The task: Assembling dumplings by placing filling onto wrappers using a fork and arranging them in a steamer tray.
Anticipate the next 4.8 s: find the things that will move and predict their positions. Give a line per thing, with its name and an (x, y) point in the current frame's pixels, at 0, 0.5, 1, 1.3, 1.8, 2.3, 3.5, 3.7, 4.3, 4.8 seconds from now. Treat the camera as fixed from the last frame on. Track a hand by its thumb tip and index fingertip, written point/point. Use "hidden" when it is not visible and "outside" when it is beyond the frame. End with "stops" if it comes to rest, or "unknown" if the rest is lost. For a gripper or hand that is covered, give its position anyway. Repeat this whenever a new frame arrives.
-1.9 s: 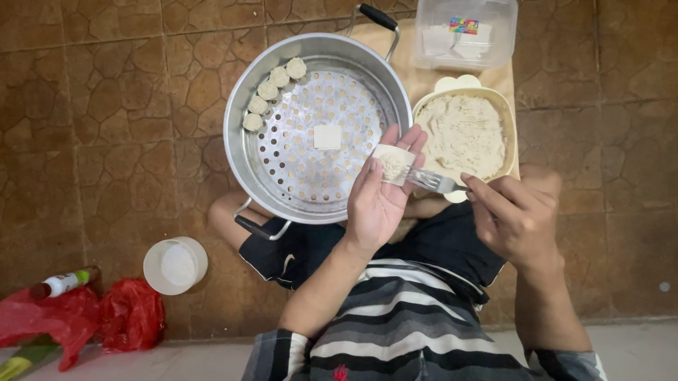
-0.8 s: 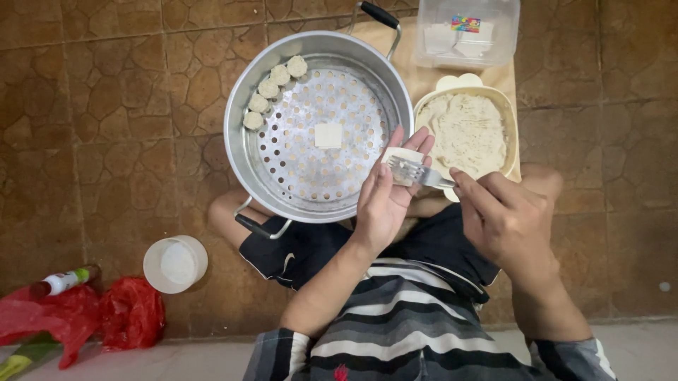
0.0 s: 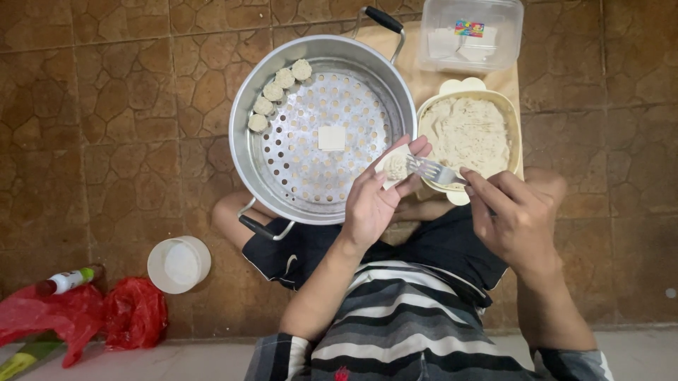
dumpling wrapper with filling: (395, 166) (401, 163) (407, 159) (402, 157) (402, 158) (404, 160) (406, 170) stops
left hand: (388, 176)/(408, 138) (392, 169)/(412, 139) (398, 167)/(411, 132) (393, 164)/(406, 130) (392, 165)/(409, 133) (394, 166)/(414, 139) (392, 167)/(424, 148) (396, 170)/(426, 147) (392, 165)/(418, 142) (393, 167)/(418, 143)

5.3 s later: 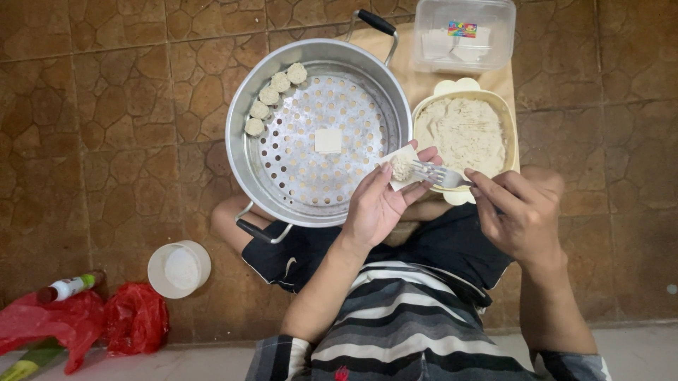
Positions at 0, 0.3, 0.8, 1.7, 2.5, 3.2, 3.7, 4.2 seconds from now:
metal fork: (451, 179) (458, 180) (530, 128) (530, 123) (502, 125) (499, 121) (494, 124) (494, 123)
dumpling wrapper with filling: (403, 168) (401, 166) (391, 150) (422, 168) stops
left hand: (390, 166)/(414, 143) (387, 165)/(412, 141) (380, 148)/(400, 128) (415, 164)/(432, 149) stops
right hand: (480, 183)/(468, 171) (487, 187)/(475, 174) (560, 137)/(568, 141) (563, 135)/(563, 148) (522, 130)/(537, 135) (526, 130)/(530, 142) (519, 125)/(542, 136) (518, 125)/(522, 125)

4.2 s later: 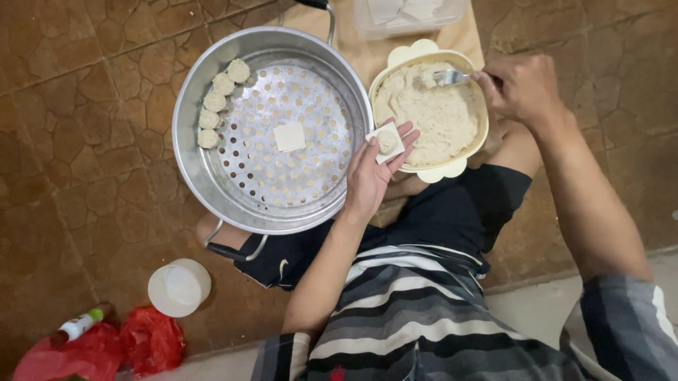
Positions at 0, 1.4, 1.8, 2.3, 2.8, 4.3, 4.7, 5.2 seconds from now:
metal fork: (458, 77) (401, 139) (410, 145) (409, 144) (415, 156) (423, 154) (419, 146) (414, 151)
dumpling wrapper with filling: (386, 142) (364, 154) (367, 155) (363, 154) (357, 156) (360, 156) (364, 150) (365, 153)
left hand: (376, 140)/(394, 120) (353, 155)/(371, 122) (355, 156)/(373, 122) (348, 155)/(369, 121) (346, 160)/(362, 121) (347, 161)/(363, 121) (359, 167)/(367, 120) (355, 163)/(369, 123)
right hand: (483, 74)/(487, 73) (450, 142)/(421, 136) (445, 138)/(425, 130) (444, 158)/(425, 148) (457, 153)/(434, 146) (473, 158)/(445, 143) (466, 151)/(440, 137) (460, 155)/(432, 142)

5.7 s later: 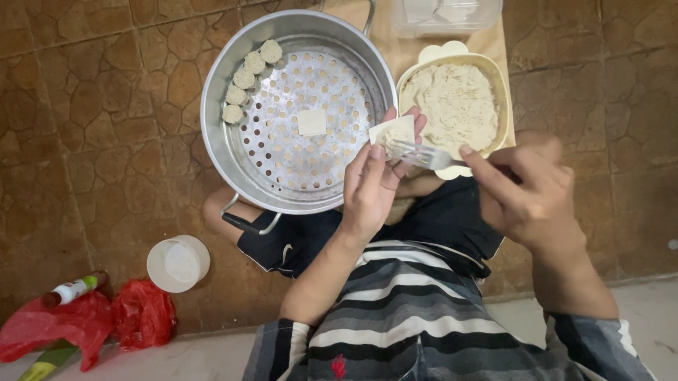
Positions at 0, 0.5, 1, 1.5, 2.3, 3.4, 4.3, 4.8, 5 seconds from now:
metal fork: (441, 160) (440, 157) (447, 152) (450, 154) (436, 156) (439, 151) (414, 165) (408, 165) (407, 161)
dumpling wrapper with filling: (392, 139) (392, 137) (389, 138) (383, 137) (380, 133) (386, 136) (370, 156) (365, 161) (363, 157)
left hand: (381, 147)/(396, 110) (381, 147)/(396, 106) (383, 158)/(394, 112) (370, 144)/(386, 108) (374, 150)/(387, 111) (372, 145)/(394, 137) (365, 133)/(379, 105) (357, 126)/(378, 101) (359, 125)/(386, 102)
right hand: (484, 163)/(464, 152) (489, 163)/(465, 148) (492, 154)/(472, 144) (492, 157)/(473, 145) (481, 157)/(462, 147) (480, 156)/(464, 144) (456, 166)/(436, 158) (457, 172)/(432, 155) (457, 166)/(429, 151)

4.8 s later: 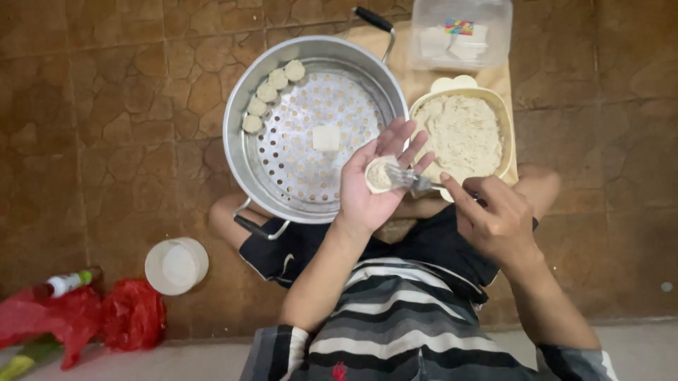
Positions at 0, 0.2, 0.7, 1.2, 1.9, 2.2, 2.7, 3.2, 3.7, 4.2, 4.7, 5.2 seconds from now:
left hand: (377, 142)/(400, 121) (381, 141)/(408, 123) (366, 144)/(384, 118) (381, 153)/(394, 114) (367, 146)/(374, 126) (380, 160)/(396, 117) (382, 148)/(391, 125) (381, 159)/(403, 121) (386, 152)/(390, 121) (385, 145)/(396, 120) (382, 145)/(391, 121) (381, 145)/(388, 123)
right hand: (467, 194)/(445, 175) (467, 188)/(442, 171) (464, 197)/(442, 182) (469, 198)/(450, 186) (462, 198)/(446, 184) (475, 192)/(456, 179) (464, 199)/(446, 182) (468, 201)/(449, 184) (462, 196)/(445, 189) (474, 191)/(451, 182) stops

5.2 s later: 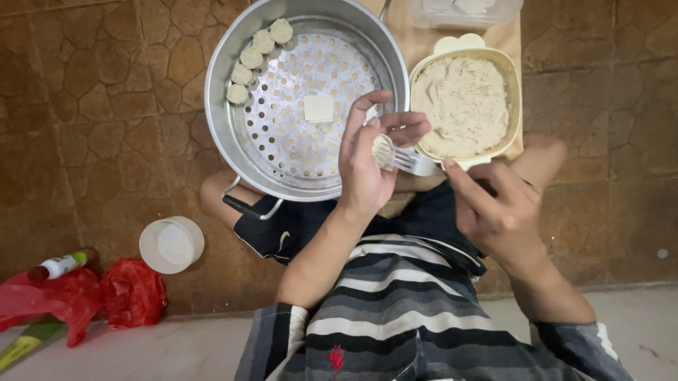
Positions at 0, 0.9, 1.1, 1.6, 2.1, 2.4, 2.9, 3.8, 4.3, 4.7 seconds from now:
metal fork: (423, 165) (423, 157) (416, 163) (412, 160) (427, 158) (424, 165) (417, 169) (523, 75) (508, 73) (507, 64)
dumpling wrapper with filling: (382, 151) (369, 146) (369, 146) (374, 148) (381, 141) (377, 145) (382, 152) (395, 162) (418, 172) (416, 167)
left hand: (374, 120)/(381, 94) (366, 117)/(376, 89) (366, 121)/(369, 91) (370, 127)/(373, 102) (374, 125)/(394, 84) (379, 118)/(386, 87) (385, 124)/(391, 99) (390, 138)/(411, 124) (421, 150)/(448, 142) (419, 144)/(446, 138)
right hand: (467, 172)/(448, 163) (464, 172)/(445, 152) (453, 172)/(438, 166) (449, 170)/(431, 160) (468, 164)/(454, 154) (467, 175)/(449, 158) (458, 177)/(441, 167) (562, 84)/(565, 86) (529, 78)/(546, 77) (535, 67)/(545, 75)

